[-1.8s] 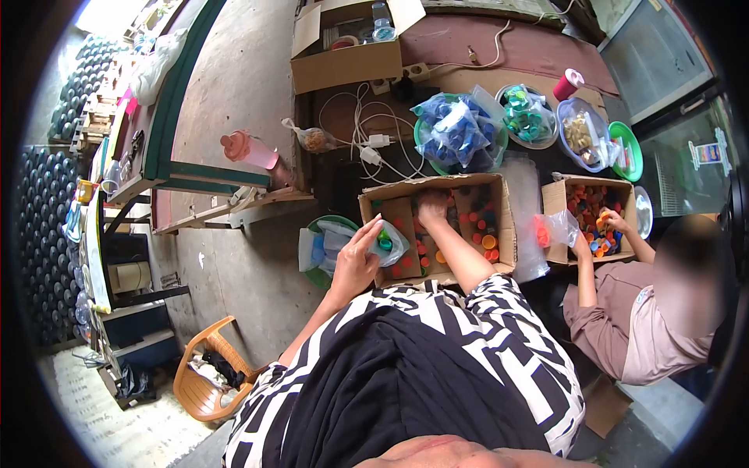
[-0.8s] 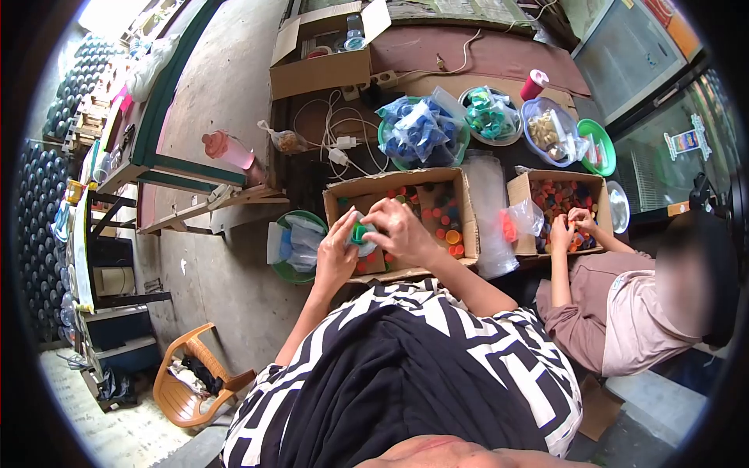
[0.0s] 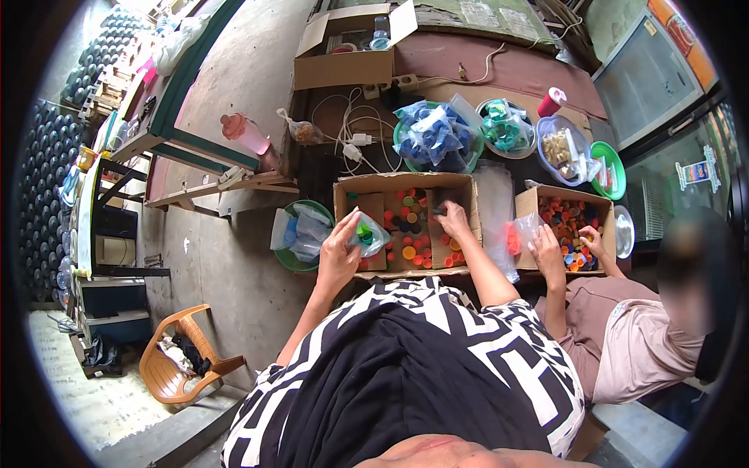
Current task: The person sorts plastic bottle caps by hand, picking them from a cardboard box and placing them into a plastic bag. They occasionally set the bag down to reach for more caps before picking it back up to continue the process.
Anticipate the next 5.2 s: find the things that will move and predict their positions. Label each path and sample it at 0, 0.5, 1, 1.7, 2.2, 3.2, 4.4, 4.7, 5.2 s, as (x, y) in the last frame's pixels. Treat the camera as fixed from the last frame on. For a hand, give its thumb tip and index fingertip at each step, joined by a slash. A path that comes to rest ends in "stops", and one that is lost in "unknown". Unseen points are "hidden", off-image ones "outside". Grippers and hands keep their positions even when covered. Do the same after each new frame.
clear plastic bag with green caps: (369, 236) (374, 227) (382, 226) (364, 227) (362, 225) (377, 226) (376, 221) (383, 222) (382, 225)
green bottle cap: hidden (425, 206) (377, 230) hidden hidden hidden hidden hidden hidden
teal bottle cap: hidden hidden hidden hidden hidden hidden (405, 210) (388, 210) hidden
left hand: (353, 246)/(360, 211) (358, 234)/(370, 201) (366, 231)/(382, 200) (343, 237)/(356, 205) (341, 235)/(358, 203) (359, 237)/(370, 201) (362, 230)/(373, 198) (368, 226)/(383, 195) (366, 231)/(381, 200)
right hand: (436, 213)/(442, 206) (419, 210)/(428, 207) (390, 215)/(397, 209) (421, 205)/(420, 203) (419, 205)/(417, 193) (400, 204)/(401, 197) (406, 215)/(408, 204) (395, 217)/(393, 205) (397, 218)/(392, 209)

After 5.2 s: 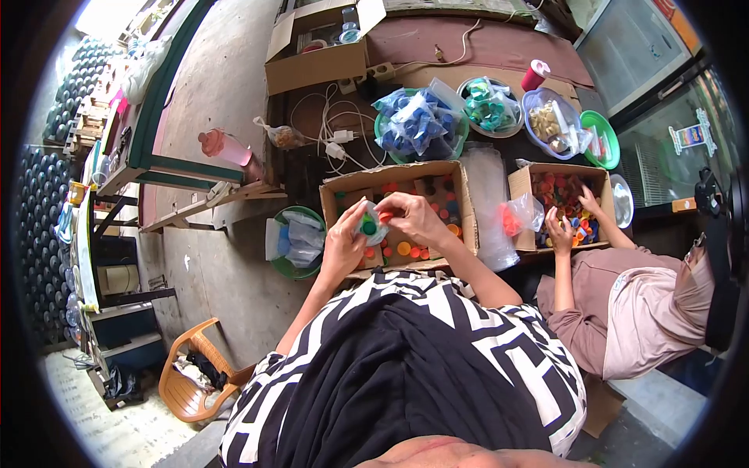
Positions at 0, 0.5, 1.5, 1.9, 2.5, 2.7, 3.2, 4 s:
clear plastic bag with green caps: (371, 226) (362, 232) (381, 191) (375, 214) (386, 221) (386, 221) (386, 224) (388, 235)
left hand: (356, 234)/(367, 200) (344, 240)/(347, 206) (373, 232)/(370, 222) (376, 241)/(375, 233) (384, 242)/(381, 228) (385, 240)/(383, 226) (387, 238)/(384, 228) (392, 239)/(390, 235)
right hand: (385, 217)/(379, 209) (394, 235)/(390, 205) (383, 220)/(374, 216) (391, 244)/(384, 224) (402, 241)/(396, 230) stops

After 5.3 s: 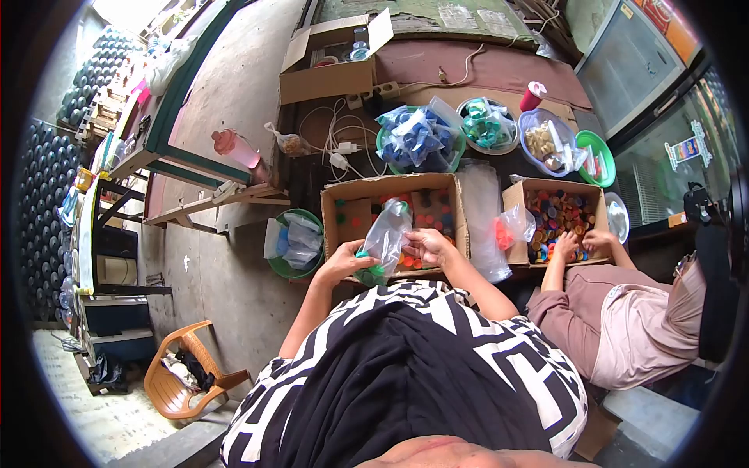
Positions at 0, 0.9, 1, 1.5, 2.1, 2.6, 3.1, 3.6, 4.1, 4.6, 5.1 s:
clear plastic bag with green caps: (384, 242) (377, 230) (387, 237) (391, 259) (392, 249) (397, 238) (401, 219) (394, 258) (393, 259) (390, 260) (395, 266)
left hand: (379, 260)/(379, 247) (372, 237)/(371, 222) (375, 248)/(374, 234) (381, 276)/(380, 264) (385, 260)/(378, 260) (390, 236)/(379, 235) (386, 224)/(373, 231) (380, 253)/(376, 267) (396, 275)/(391, 257) (381, 257)/(378, 256) (388, 261)/(383, 256)
right hand: (405, 229)/(401, 230) (391, 231)/(388, 210) (395, 248)/(394, 228) (405, 272)/(395, 260) (401, 259)/(402, 251) (388, 247)/(399, 232) (402, 232)/(403, 216) (403, 266)/(411, 242) (397, 270)/(398, 267) (390, 267)/(394, 255) (393, 255)/(396, 255)

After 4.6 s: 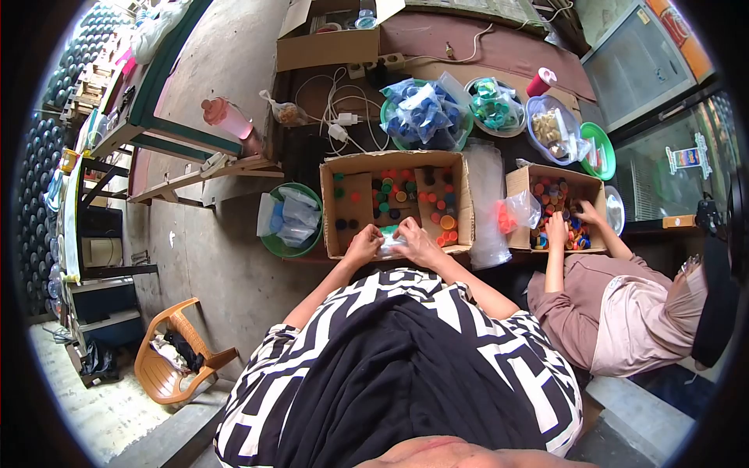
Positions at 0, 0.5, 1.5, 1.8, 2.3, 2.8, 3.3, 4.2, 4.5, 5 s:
clear plastic bag with green caps: (391, 239) (396, 245) (402, 230) (402, 226) (496, 123) (499, 120) (492, 119) (500, 116) stops
clear plastic bag: hidden hidden hidden hidden hidden hidden hidden (484, 187) (501, 171) (418, 178)
left hand: (382, 235)/(378, 234) (390, 240)/(385, 234) (401, 233)/(390, 225) (392, 209)/(394, 220) (387, 246)/(377, 241) (383, 244)/(377, 237) (381, 243)/(377, 238) (380, 242)/(379, 239) (381, 241)/(379, 238) (408, 211)/(408, 191)
right hand: (393, 246)/(397, 234) (395, 234)/(398, 234) (399, 225)/(402, 209) (406, 230)/(406, 209) (496, 120)/(508, 120) (509, 108)/(517, 122) (504, 108)/(517, 99) (482, 200)/(484, 195) (499, 185)/(499, 185) (436, 213)/(431, 204)

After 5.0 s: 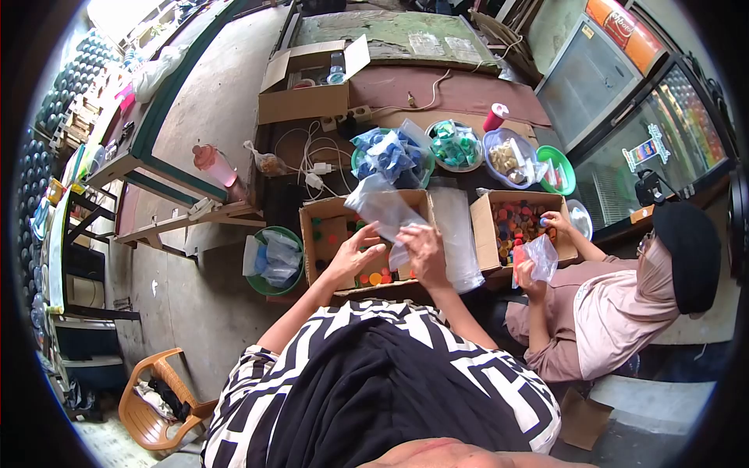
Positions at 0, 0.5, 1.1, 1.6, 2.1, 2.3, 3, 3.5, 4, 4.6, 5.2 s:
clear plastic bag: (386, 212) (351, 247) (320, 259) (327, 285) (308, 259) (321, 261) (403, 251) (365, 235) (254, 227) (235, 257) (247, 252)
left hand: (380, 241)/(379, 224) (323, 227)/(341, 225) (276, 212)/(283, 209) (309, 265)/(304, 255) (323, 285)/(320, 275) (316, 263)/(315, 259) (396, 253)/(402, 244) (338, 227)/(354, 208) (230, 229)/(228, 205) (213, 265)/(212, 244) (228, 256)/(228, 237)
right hand: (405, 241)/(399, 234) (373, 281)/(385, 253) (365, 292)/(367, 291) (357, 277)/(371, 291) (324, 275)/(338, 281) (334, 281)/(346, 275) (417, 257)/(416, 242) (413, 232)/(414, 219) (391, 251)/(390, 242) (355, 265)/(345, 223) (347, 263)/(337, 235)

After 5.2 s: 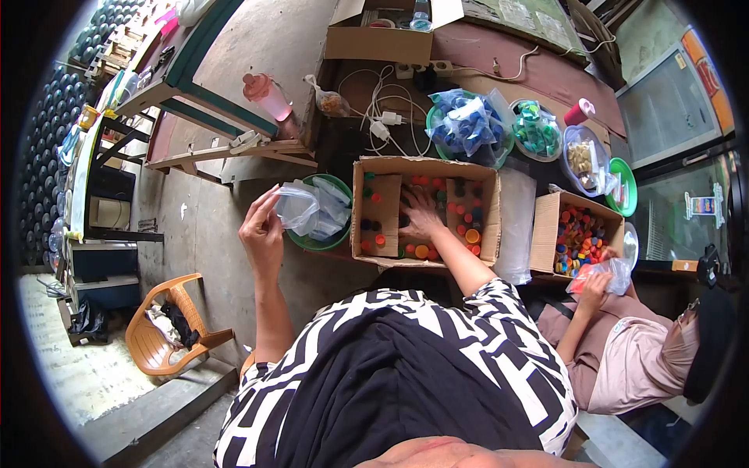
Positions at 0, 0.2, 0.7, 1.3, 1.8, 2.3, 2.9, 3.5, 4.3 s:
clear plastic bag: (297, 207) (302, 207) (301, 211) (304, 212) (346, 215) (373, 220) (345, 193) (385, 213) (385, 211)
green bottle cap: hidden hidden hidden hidden (418, 195) (367, 215) (342, 204) hidden hidden
left hand: (273, 209)/(277, 188) (277, 209)/(284, 189) (276, 212)/(282, 191) (283, 217)/(289, 199) (326, 216)/(337, 192) (361, 214)/(376, 190) (327, 197)/(342, 168) (370, 212)/(387, 189) (360, 210)/(381, 185)
right hand: (400, 227)/(396, 195) (399, 228)/(392, 205) (411, 230)/(402, 210) (425, 197)/(424, 192) (424, 194)/(425, 187) (385, 214)/(378, 204) (434, 221)/(434, 207) (399, 211)/(394, 198) (434, 221)/(431, 210)

